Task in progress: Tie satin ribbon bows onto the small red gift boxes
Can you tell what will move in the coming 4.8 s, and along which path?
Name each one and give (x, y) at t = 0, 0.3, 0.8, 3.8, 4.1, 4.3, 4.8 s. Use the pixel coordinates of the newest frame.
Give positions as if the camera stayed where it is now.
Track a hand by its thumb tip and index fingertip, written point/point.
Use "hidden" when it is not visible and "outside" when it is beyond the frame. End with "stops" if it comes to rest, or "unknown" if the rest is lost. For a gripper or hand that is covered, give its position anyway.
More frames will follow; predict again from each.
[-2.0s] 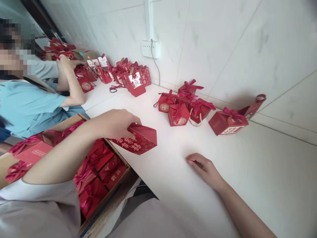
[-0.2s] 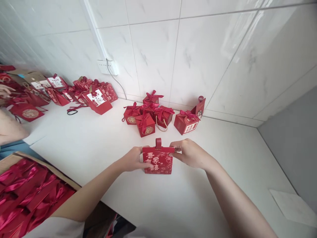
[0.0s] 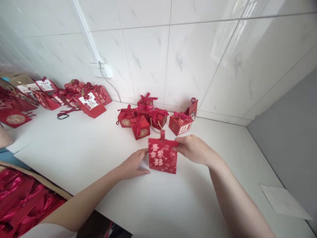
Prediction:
red floral gift box with loop handle: (163, 155) (206, 132) (209, 125) stops
red gift box with satin bow and white label: (180, 124) (180, 124) (180, 124) hidden (169, 147) stops
right hand: (177, 147)/(181, 153) (220, 131)/(221, 139) (193, 121)/(200, 114) (188, 136)/(183, 140) (179, 132)/(181, 137) (179, 135)/(180, 142) (180, 143)/(184, 148)

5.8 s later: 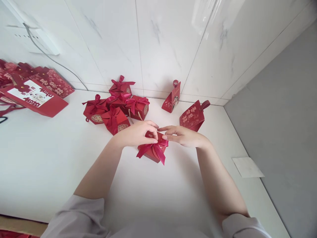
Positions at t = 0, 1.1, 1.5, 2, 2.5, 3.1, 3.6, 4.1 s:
left hand: (159, 140)/(156, 142) (150, 145)/(150, 140) (150, 141)/(148, 137) (152, 139)/(146, 142) (151, 142)/(143, 143) (148, 139)/(140, 140) (154, 133)/(147, 139) (159, 146)/(142, 138)
right hand: (163, 137)/(164, 146) (165, 134)/(161, 137) (167, 134)/(164, 138) (166, 140)/(164, 145) (166, 141)/(168, 146) (168, 139)/(171, 145) (168, 136)/(167, 143) (163, 129)/(164, 139)

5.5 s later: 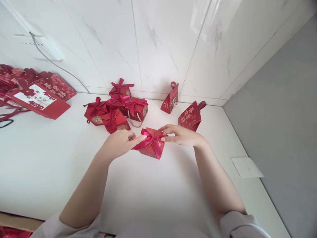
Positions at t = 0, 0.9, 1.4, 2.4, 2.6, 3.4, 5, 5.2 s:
left hand: (144, 137)/(131, 147) (145, 147)/(143, 153) (147, 147)/(144, 153) (144, 154)/(135, 161) (143, 149)/(135, 160) (143, 151)/(138, 158) (91, 136)/(70, 125) (134, 133)/(136, 129)
right hand: (162, 139)/(163, 143) (161, 136)/(160, 143) (163, 137)/(162, 143) (161, 136)/(157, 140) (161, 137)/(159, 142) (162, 135)/(161, 137) (169, 130)/(167, 130) (163, 132)/(171, 143)

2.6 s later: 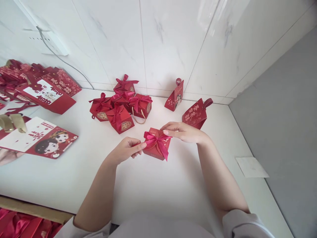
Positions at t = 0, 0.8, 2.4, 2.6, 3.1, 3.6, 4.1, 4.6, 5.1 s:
red gift box with satin bow and white label: (157, 143) (158, 144) (159, 143) (158, 142) (157, 144) (151, 146) (149, 150) (150, 152) (152, 154)
left hand: (147, 144)/(139, 155) (148, 146)/(142, 153) (96, 131)/(76, 119) (138, 128)/(141, 125) (151, 143)/(146, 144) (143, 139)/(135, 148) (144, 140)/(133, 147) (146, 141)/(134, 147) (148, 146)/(138, 150)
right hand: (165, 132)/(162, 138) (167, 131)/(165, 133) (173, 126)/(171, 126) (168, 128)/(175, 139) (166, 146)/(172, 150) (158, 154)/(166, 156) (161, 153)/(168, 161) (165, 162)/(171, 166) (162, 162)/(169, 169)

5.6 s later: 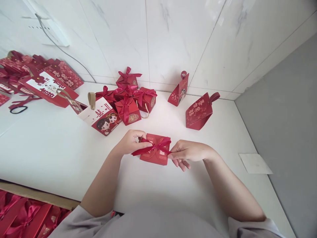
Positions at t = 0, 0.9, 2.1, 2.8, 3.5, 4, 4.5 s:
red gift box with satin bow and white label: (155, 149) (159, 138) (154, 126) (151, 124) (155, 125) (151, 124) (150, 121)
left hand: (152, 144)/(144, 146) (157, 150)/(155, 124) (156, 135)/(145, 115) (152, 131)/(139, 115) (154, 133)/(145, 116) (153, 132)/(139, 114) (148, 127)/(139, 115)
right hand: (168, 158)/(179, 167) (177, 132)/(172, 128) (168, 135)/(169, 121) (175, 127)/(170, 129) (174, 129)/(173, 135) (167, 132)/(164, 137) (154, 149)/(144, 142)

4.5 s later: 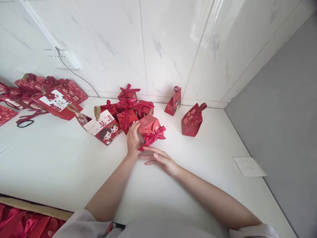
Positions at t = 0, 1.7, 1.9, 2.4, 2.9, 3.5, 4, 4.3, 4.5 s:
red gift box with satin bow and white label: (150, 130) (161, 130) (160, 128) (162, 134) (163, 129) (158, 125) stops
left hand: (147, 135)/(140, 124) (150, 128)/(154, 121) (149, 126)/(155, 122) (149, 125)/(155, 123) (157, 132)/(156, 121) (145, 124)/(157, 124) (146, 124)/(159, 125) stops

